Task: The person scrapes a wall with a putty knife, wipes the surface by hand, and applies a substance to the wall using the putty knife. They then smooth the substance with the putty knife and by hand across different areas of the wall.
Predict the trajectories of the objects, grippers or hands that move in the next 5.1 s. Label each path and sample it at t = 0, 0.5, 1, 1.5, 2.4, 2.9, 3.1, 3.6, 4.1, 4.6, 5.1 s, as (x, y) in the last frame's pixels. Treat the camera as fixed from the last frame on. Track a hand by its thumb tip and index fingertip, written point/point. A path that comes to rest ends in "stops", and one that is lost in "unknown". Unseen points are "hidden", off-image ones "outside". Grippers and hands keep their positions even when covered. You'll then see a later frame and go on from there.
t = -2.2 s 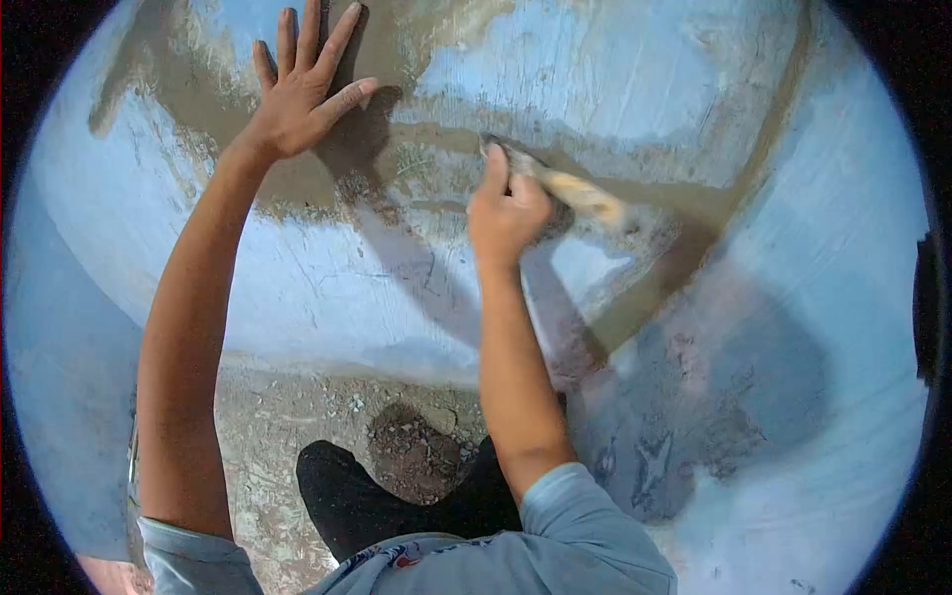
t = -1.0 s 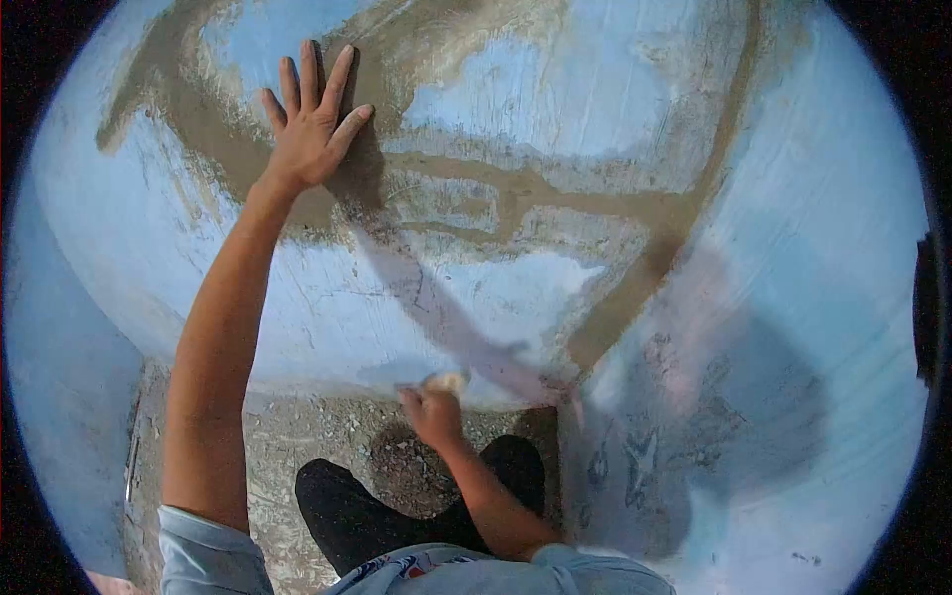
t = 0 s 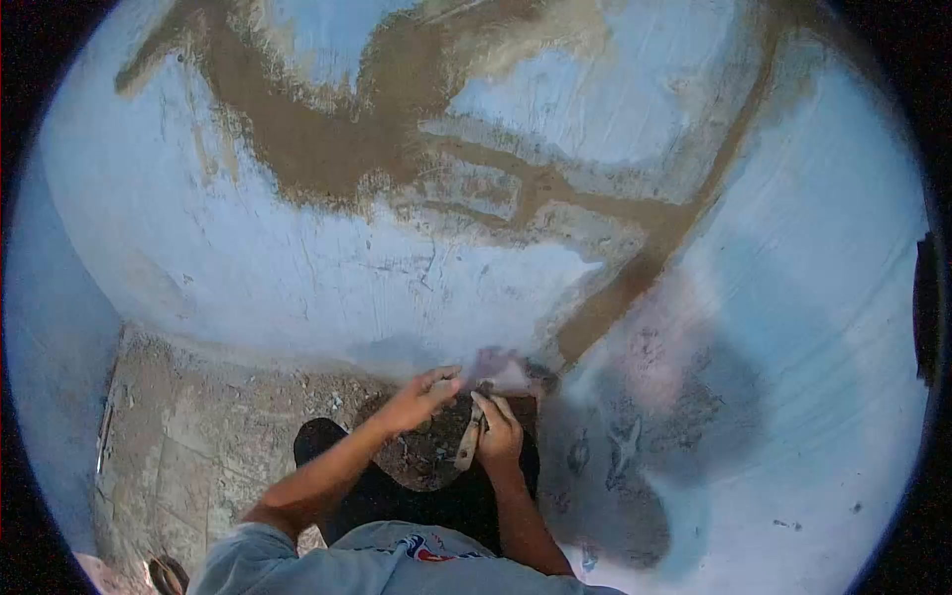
putty knife with wooden handle: (474, 427) (410, 307) (424, 193) (488, 208) (481, 304) (511, 214) (449, 216) (522, 219) (496, 206) (378, 190) (371, 192)
left hand: (456, 380)/(457, 376) (399, 278)/(392, 255) (439, 188)/(414, 137) (493, 186)/(488, 148) (442, 293)/(455, 271) (414, 69)/(419, 10) (409, 75)/(398, 6) unknown
right hand: (480, 413)/(477, 393) (418, 336)/(423, 300) (425, 212)/(432, 185) (464, 201)/(475, 199) (464, 293)/(467, 278) (520, 183)/(526, 169) (458, 192)/(464, 172) (501, 179)/(503, 162) (450, 176)/(468, 152) (395, 174)/(408, 144) (389, 172)/(391, 153)

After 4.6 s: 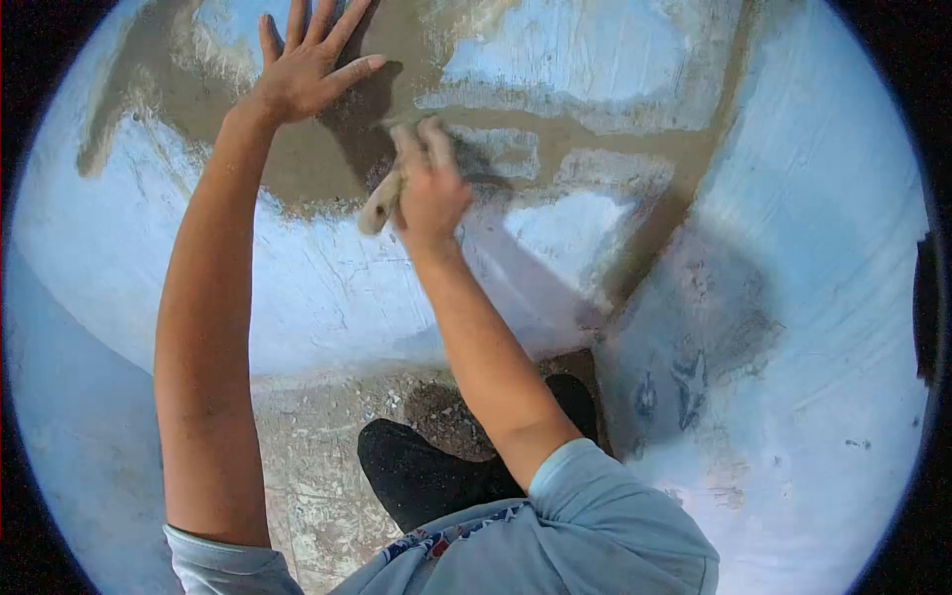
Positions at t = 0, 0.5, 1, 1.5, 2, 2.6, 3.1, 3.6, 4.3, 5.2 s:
putty knife with wooden handle: (391, 181) (384, 185) (527, 169) (398, 174) (353, 211) (541, 188) (430, 228) (536, 217) (420, 222) (401, 254)
right hand: (404, 160)/(410, 125) (398, 160)/(395, 139) (472, 132)/(477, 108) (417, 146)/(414, 126) (366, 199)/(362, 178) (480, 165)/(485, 140) (432, 204)/(430, 185) (507, 184)/(516, 158) (415, 191)/(413, 166) (405, 223)/(393, 205)

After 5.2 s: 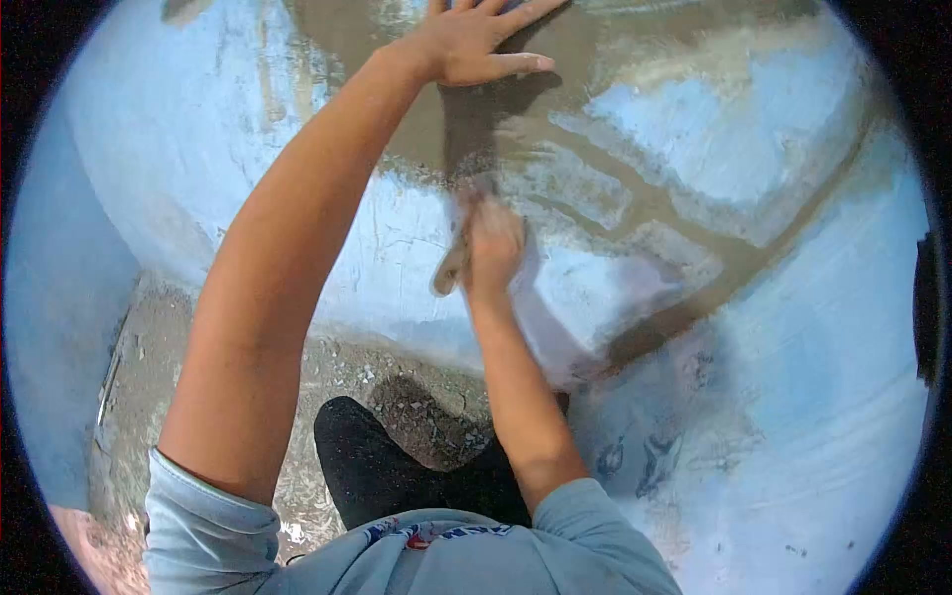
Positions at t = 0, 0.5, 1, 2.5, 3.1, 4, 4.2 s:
putty knife with wooden handle: (460, 245) (482, 272) (569, 241) (454, 198) (659, 242) (593, 242) (531, 209)
right hand: (475, 217)/(474, 196) (489, 244)/(478, 219) (566, 194)/(568, 167) (466, 179)/(463, 155) (678, 200)/(687, 188) (604, 206)/(606, 185) (556, 178)/(563, 156)

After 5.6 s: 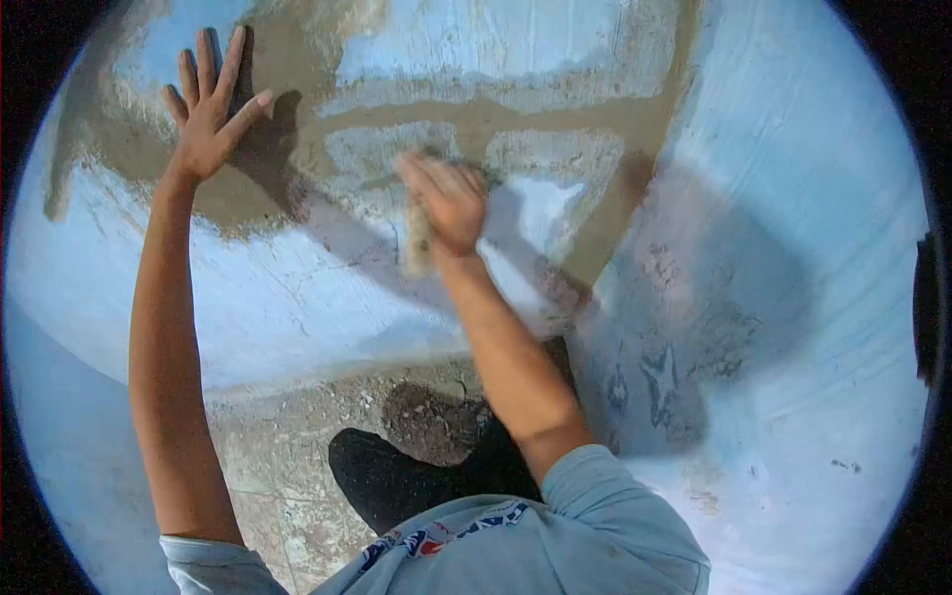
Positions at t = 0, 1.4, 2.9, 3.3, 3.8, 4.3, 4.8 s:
putty knife with wooden handle: (415, 219) (502, 182) (490, 251) (490, 262) (519, 232) (497, 239) (521, 222)
right hand: (416, 182)/(405, 162) (477, 154)/(452, 133) (483, 212)/(463, 196) (485, 233)/(468, 218) (509, 195)/(500, 171) (494, 207)/(481, 185) (519, 196)/(503, 169)

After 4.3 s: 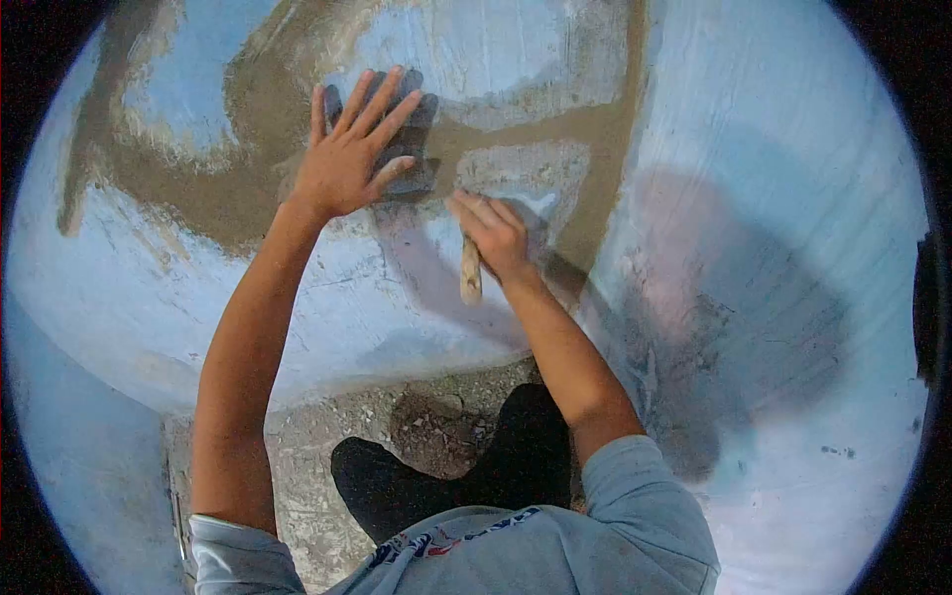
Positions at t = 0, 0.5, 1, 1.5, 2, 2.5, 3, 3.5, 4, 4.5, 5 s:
putty knife with wooden handle: (470, 250) (490, 232) (476, 360) (474, 391) (479, 395) (474, 422) (495, 423) (472, 435) (459, 443) (471, 424) (450, 424)
right hand: (466, 220)/(453, 200) (488, 208)/(470, 184) (460, 340)/(455, 331) (461, 389)/(467, 380) (462, 395)/(468, 397) (457, 423)/(457, 419) (486, 420)/(485, 418) (468, 438)/(464, 421) (459, 440)/(449, 426) (469, 432)/(470, 414) (453, 439)/(452, 423)

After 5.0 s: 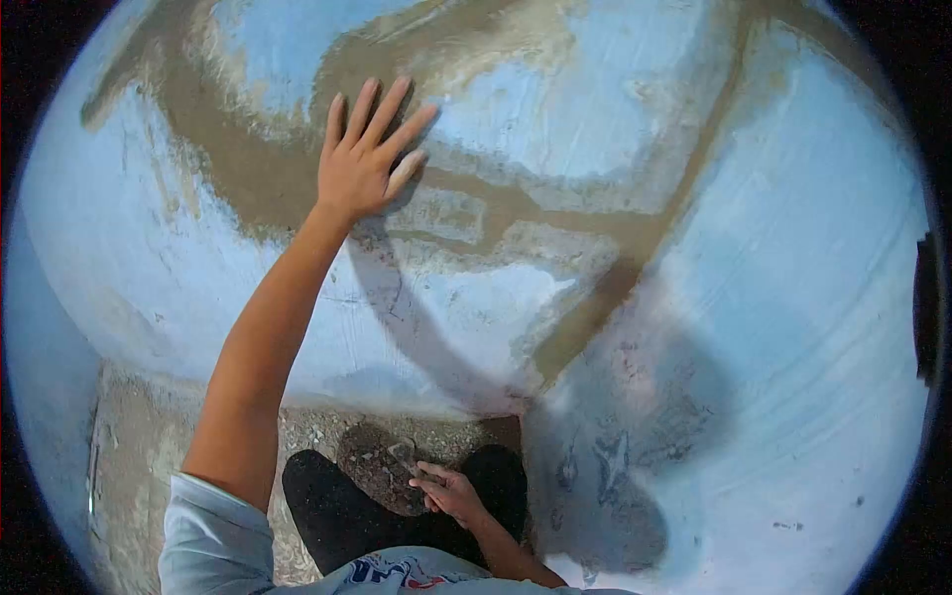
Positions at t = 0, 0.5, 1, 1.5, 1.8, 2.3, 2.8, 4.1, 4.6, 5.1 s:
putty knife with wooden handle: (418, 469) (426, 463) (570, 309) (584, 295) (588, 286) (618, 233) (620, 236) (425, 478) (375, 395) hidden
left hand: (419, 149)/(433, 108) (395, 262)/(403, 228) (422, 260)/(422, 209) unknown
right hand: (421, 484)/(419, 468) (432, 477)/(430, 458) (555, 324)/(574, 297) (571, 304)/(586, 282) (577, 295)/(589, 273) (610, 247)/(619, 225) (613, 249)/(622, 225) (431, 472)/(419, 477) (366, 401)/(375, 399) unknown

